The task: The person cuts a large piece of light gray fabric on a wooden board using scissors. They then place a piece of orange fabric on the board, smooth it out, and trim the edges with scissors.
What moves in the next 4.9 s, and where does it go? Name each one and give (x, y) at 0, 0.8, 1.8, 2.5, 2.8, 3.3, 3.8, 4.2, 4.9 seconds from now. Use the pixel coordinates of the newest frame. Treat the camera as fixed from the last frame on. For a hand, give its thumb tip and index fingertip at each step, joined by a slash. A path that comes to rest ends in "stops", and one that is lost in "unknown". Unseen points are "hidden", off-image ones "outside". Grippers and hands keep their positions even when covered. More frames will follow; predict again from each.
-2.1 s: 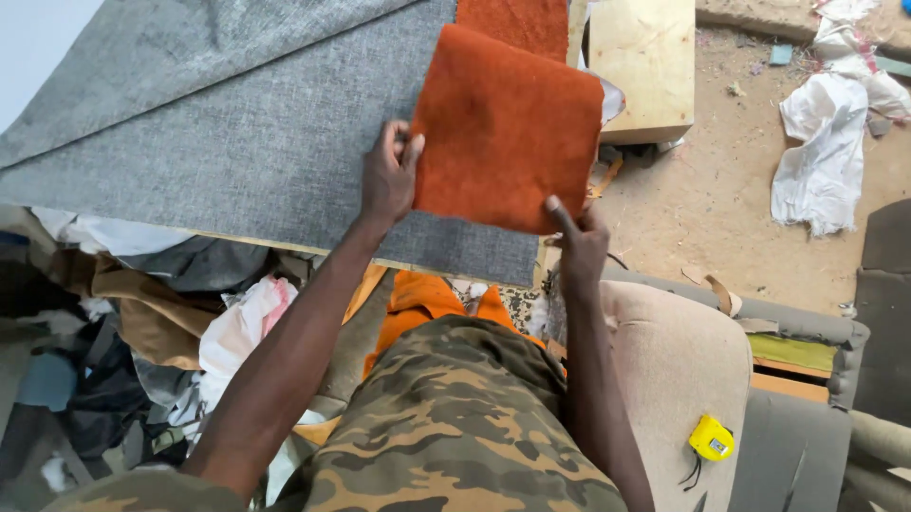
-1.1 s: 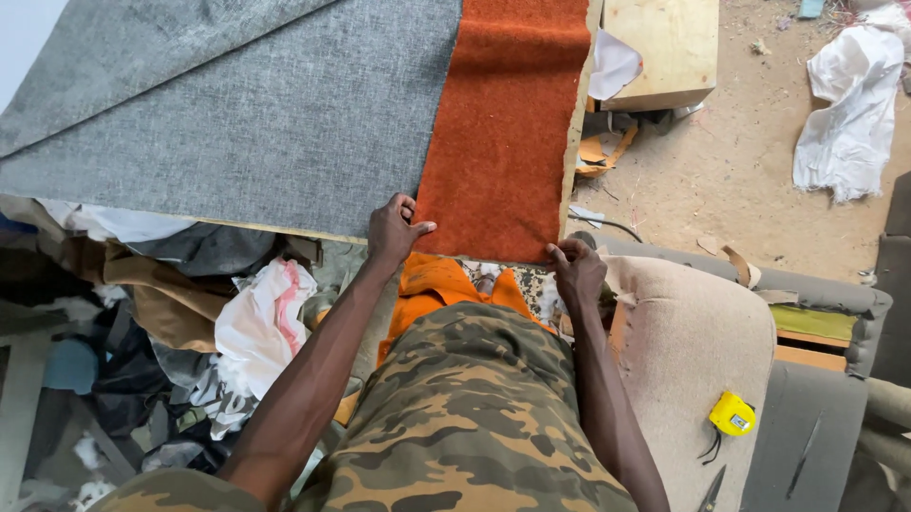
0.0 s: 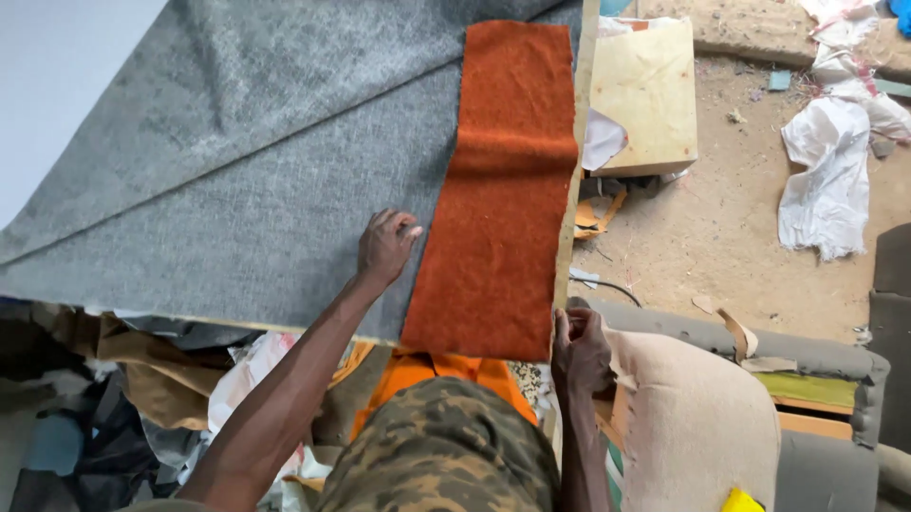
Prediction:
left hand: (420, 229)/(413, 224) (467, 51)/(471, 52) (463, 69)/(459, 80) (554, 79)/(553, 29) (558, 80)/(560, 32) (562, 75)/(565, 29) (524, 178)/(527, 133) (462, 246)/(452, 220) (416, 315)/(404, 315)
right hand: (558, 309)/(571, 316) (466, 55)/(486, 37) (517, 129)/(539, 108) (479, 215)/(517, 196) (479, 215)/(518, 195) (497, 218)/(533, 198) (509, 262)/(547, 247) (546, 310)/(566, 299) (546, 337)/(549, 339)

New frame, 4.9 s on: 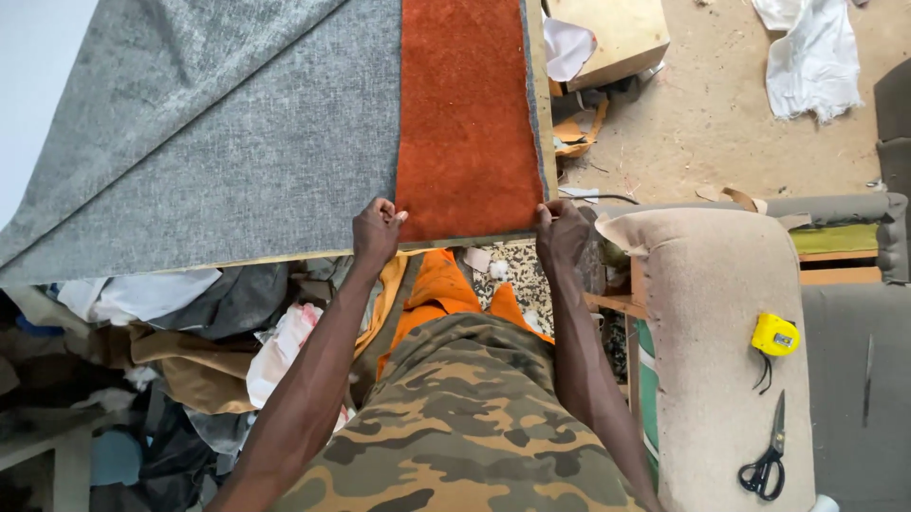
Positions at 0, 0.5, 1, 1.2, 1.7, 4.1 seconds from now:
large light gray fabric: (221, 135) (221, 135) (221, 135) (221, 135) (221, 135) (310, 22)
left hand: (407, 216)/(395, 219) (411, 224)/(398, 219) (426, 149)/(408, 125) (448, 125)/(428, 81) (442, 69)/(426, 28) outside
right hand: (539, 207)/(542, 210) (542, 212)/(544, 213) (521, 182)/(533, 164) (481, 160)/(499, 127) (471, 129)/(492, 97) unknown

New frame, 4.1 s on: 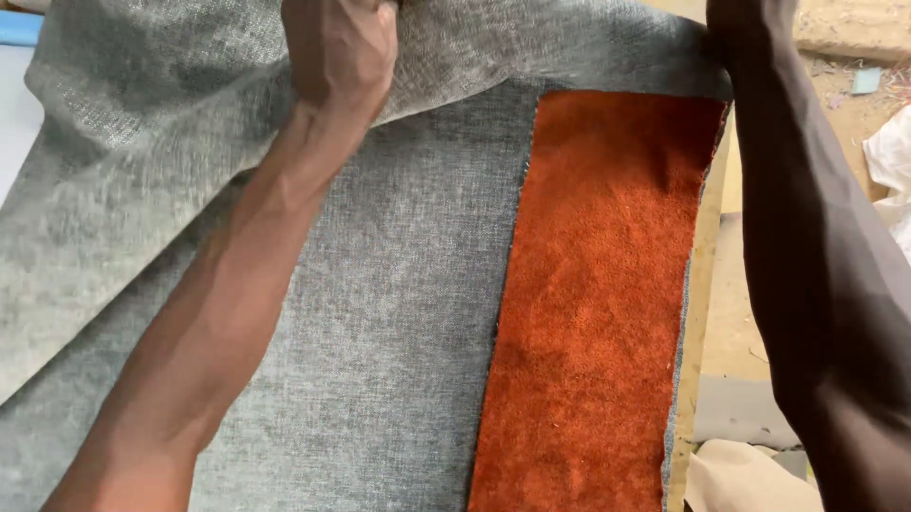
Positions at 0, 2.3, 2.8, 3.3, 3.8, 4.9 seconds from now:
orange fabric strip: (598, 320) (532, 307) (518, 276) (528, 316) (539, 327) (539, 327)
large light gray fabric: (363, 242) (219, 235) stops

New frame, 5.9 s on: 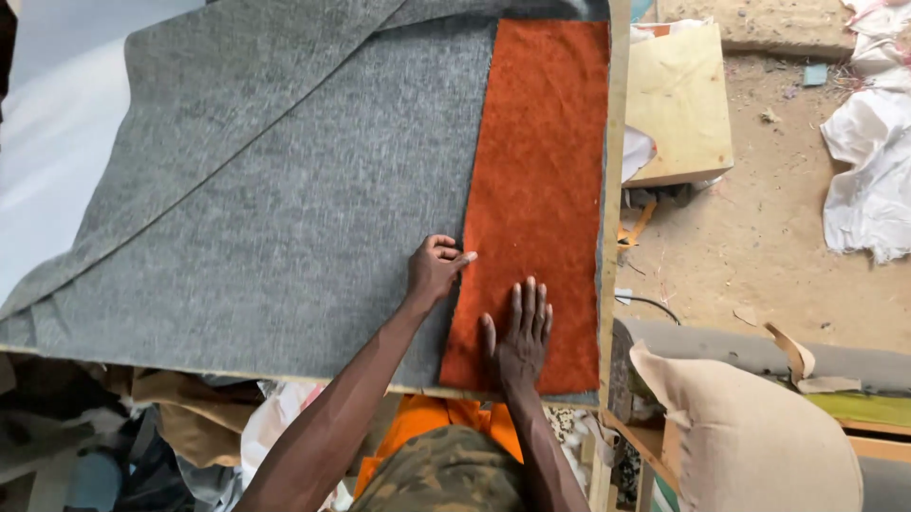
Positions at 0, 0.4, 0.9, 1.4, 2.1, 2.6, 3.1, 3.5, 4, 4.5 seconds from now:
orange fabric strip: (538, 192) (541, 215) (520, 221) stops
black-handled scissors: outside outside outside outside outside outside outside outside (600, 498) (616, 452)
left hand: (473, 256)/(452, 244) (513, 45)/(496, 40) (539, 112)/(536, 105) (513, 325)/(496, 276) (550, 380)/(538, 332) (586, 401)/(585, 359) (475, 410)/(472, 414) (579, 419)/(583, 412) (464, 395)/(461, 393) (491, 418)/(491, 414)
right hand: (485, 315)/(518, 287) (488, 298)/(520, 268) (490, 299)/(522, 269) (536, 320)/(571, 294) outside outside outside outside outside (612, 485)/(624, 496)

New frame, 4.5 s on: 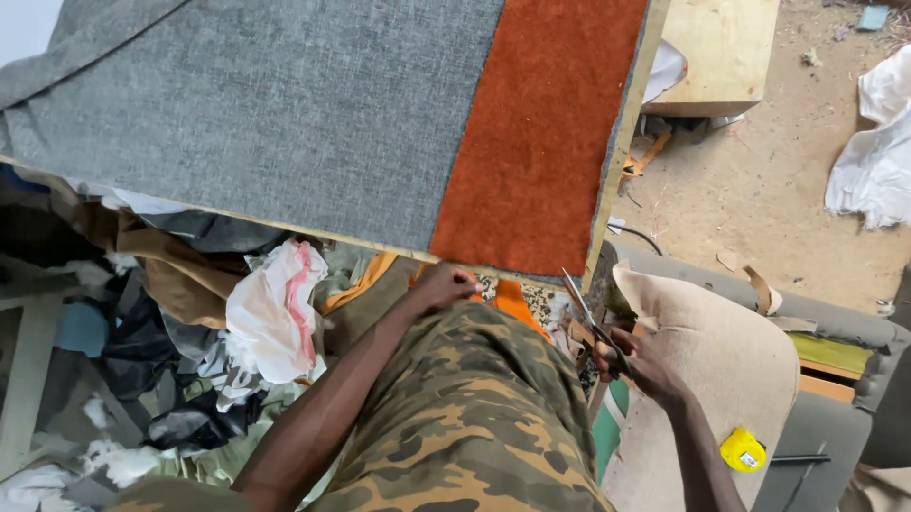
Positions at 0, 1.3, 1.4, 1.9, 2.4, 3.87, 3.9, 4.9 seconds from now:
black-handled scissors: (594, 324) (613, 283) (604, 293) (581, 281) (578, 276) stops
left hand: (479, 289)/(478, 288) (602, 217)/(612, 160) (597, 229)/(614, 164) (593, 243)/(618, 164) stops
right hand: (585, 348)/(593, 361) (614, 298)/(622, 306) (603, 309)/(616, 312) (581, 300)/(604, 305) (572, 298)/(596, 301) (567, 289)/(594, 298) (566, 287)/(593, 296) (570, 272)/(590, 287)

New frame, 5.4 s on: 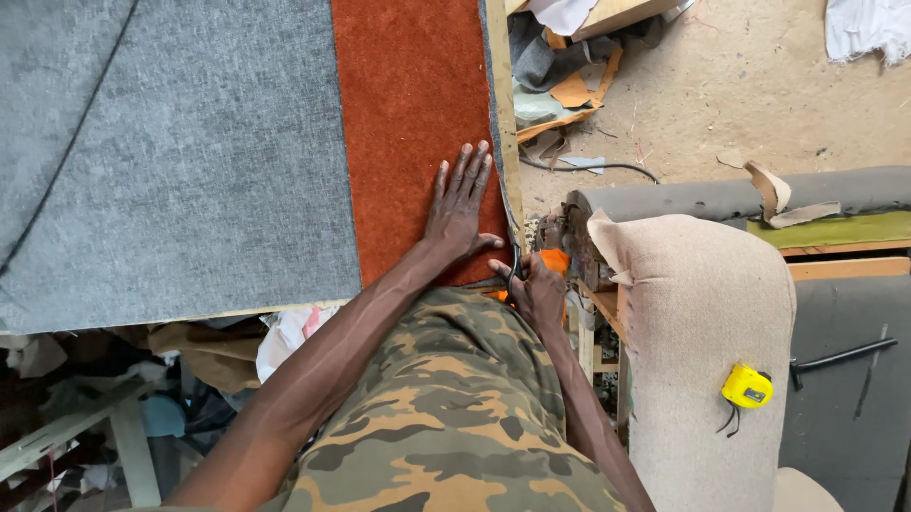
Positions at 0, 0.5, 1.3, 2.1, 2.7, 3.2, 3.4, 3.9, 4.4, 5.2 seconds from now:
black-handled scissors: (514, 253) (509, 226) (508, 211) (506, 195) (500, 185) (496, 155) (497, 153) (498, 141) (497, 133) (494, 99)
left hand: (500, 247)/(490, 158) (494, 246)/(490, 158) (480, 235)/(483, 154) (479, 199)/(479, 119) (478, 202)/(479, 120) (473, 198)/(478, 117) (476, 198)/(478, 118) (468, 144)/(473, 69) (474, 148)/(474, 70) (464, 147)/(473, 72)
right hand: (497, 267)/(522, 274) (493, 250)/(521, 253) (490, 232)/(514, 240) (484, 215)/(514, 225) (485, 200)/(507, 211) (473, 178)/(496, 191) (478, 169)/(501, 185) (476, 160)/(501, 176) (482, 147)/(504, 162) (472, 109)/(492, 130)

